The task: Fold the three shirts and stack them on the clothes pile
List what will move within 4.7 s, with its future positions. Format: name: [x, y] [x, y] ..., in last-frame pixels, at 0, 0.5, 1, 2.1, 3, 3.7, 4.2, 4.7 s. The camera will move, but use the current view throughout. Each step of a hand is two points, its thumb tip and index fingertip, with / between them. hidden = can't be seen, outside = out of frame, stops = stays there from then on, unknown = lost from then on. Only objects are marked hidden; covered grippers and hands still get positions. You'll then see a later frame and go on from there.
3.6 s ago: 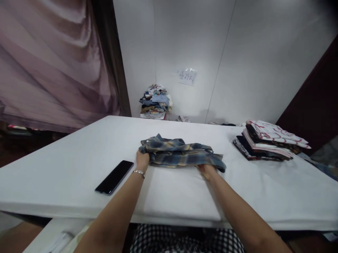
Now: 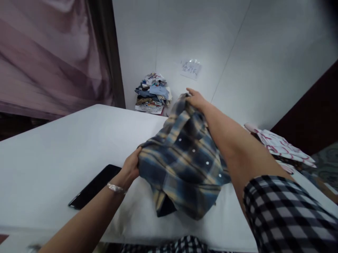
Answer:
blue and yellow plaid shirt: [184, 162] [179, 170] [180, 167] [192, 178] [194, 115] [194, 162] [197, 167] [195, 166]
left hand: [146, 144]/[150, 146] [146, 158]/[147, 160] [146, 154]/[144, 152] [170, 182]/[172, 159] [154, 103]/[142, 92] [187, 128]/[183, 125] [176, 180]/[177, 166] [173, 164]/[173, 167]
right hand: [186, 97]/[186, 89] [204, 156]/[202, 151] [220, 168]/[221, 171] [195, 139]/[194, 146] [315, 61]/[295, 64] [241, 152]/[248, 147] [221, 205]/[217, 191] [204, 200]/[196, 200]

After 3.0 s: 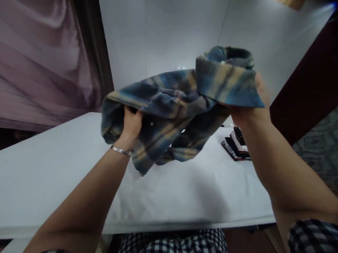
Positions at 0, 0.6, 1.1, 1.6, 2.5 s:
blue and yellow plaid shirt: [177, 112] [185, 156] [188, 160] [187, 159] [198, 155]
left hand: [145, 105]/[134, 98] [177, 127]/[174, 124] [170, 173]/[171, 161] [167, 160]/[167, 163] [140, 159]/[141, 157]
right hand: [240, 71]/[234, 72] [223, 142]/[229, 137] [210, 189]/[207, 178] [195, 186]/[188, 187] [285, 170]/[283, 167]

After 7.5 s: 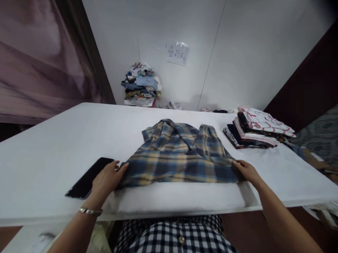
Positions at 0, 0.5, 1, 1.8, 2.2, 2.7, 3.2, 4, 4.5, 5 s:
blue and yellow plaid shirt: [180, 157] [180, 156] [176, 151] [175, 148] [173, 151] [176, 149] [181, 151] [182, 148] [182, 152] [172, 143]
left hand: [127, 162]/[120, 162] [158, 138]/[150, 138] [144, 129]/[139, 127] [134, 161]/[127, 157] [123, 164]/[123, 163] [147, 152]/[146, 151] [203, 131]/[205, 129] [210, 126]/[209, 127] [218, 120]/[221, 121] [217, 139]/[221, 140]
right hand: [232, 161]/[232, 163] [214, 144]/[219, 143] unknown

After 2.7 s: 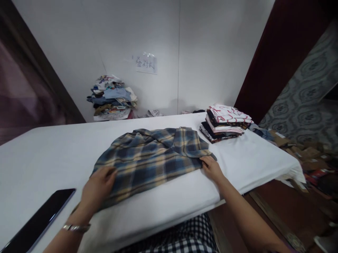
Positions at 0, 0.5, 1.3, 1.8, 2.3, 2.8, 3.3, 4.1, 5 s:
blue and yellow plaid shirt: [151, 160] [158, 159] [159, 157] [160, 160] [148, 153] [147, 154] [152, 163] [145, 166] [144, 157]
left hand: [116, 171]/[117, 170] [179, 134]/[181, 132] [184, 128]/[184, 129] [189, 122]/[193, 121] [193, 139]/[198, 139] [193, 135]/[194, 137] [187, 146]/[188, 147] [184, 147]/[183, 149] [161, 178]/[158, 183]
right hand: [204, 163]/[198, 161] [202, 163]/[196, 156] [202, 162]/[197, 155] [202, 162]/[197, 154] [202, 162]/[196, 154] [202, 162]/[197, 154] [203, 161]/[198, 154] [204, 160]/[200, 150] [204, 160]/[200, 155]

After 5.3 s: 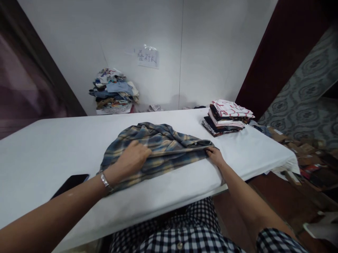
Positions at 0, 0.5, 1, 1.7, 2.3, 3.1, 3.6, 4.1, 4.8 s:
left hand: [146, 155]/[146, 159] [125, 174]/[130, 177] [128, 178]/[131, 174] [138, 180]/[137, 171] [132, 171]/[131, 165] [131, 163]/[127, 160] [120, 159]/[119, 159] [121, 163]/[117, 158] [138, 168]/[134, 160]
right hand: [207, 151]/[203, 149] [207, 157]/[203, 157] [217, 154]/[213, 151] [204, 128]/[203, 129] [212, 144]/[213, 147] [197, 143]/[193, 139] [173, 140]/[172, 140] [170, 155]/[167, 148] [207, 147]/[204, 147]

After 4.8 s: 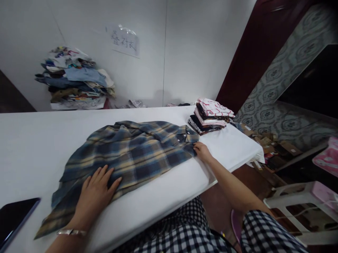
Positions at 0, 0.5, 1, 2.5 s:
blue and yellow plaid shirt: [129, 156] [129, 154] [125, 156] [142, 158]
left hand: [117, 178]/[112, 169] [116, 178]/[112, 169] [116, 178]/[112, 170] [118, 126]/[118, 123]
right hand: [195, 147]/[192, 147] [192, 143]/[190, 143] [184, 142]/[182, 143] [161, 160]/[159, 151]

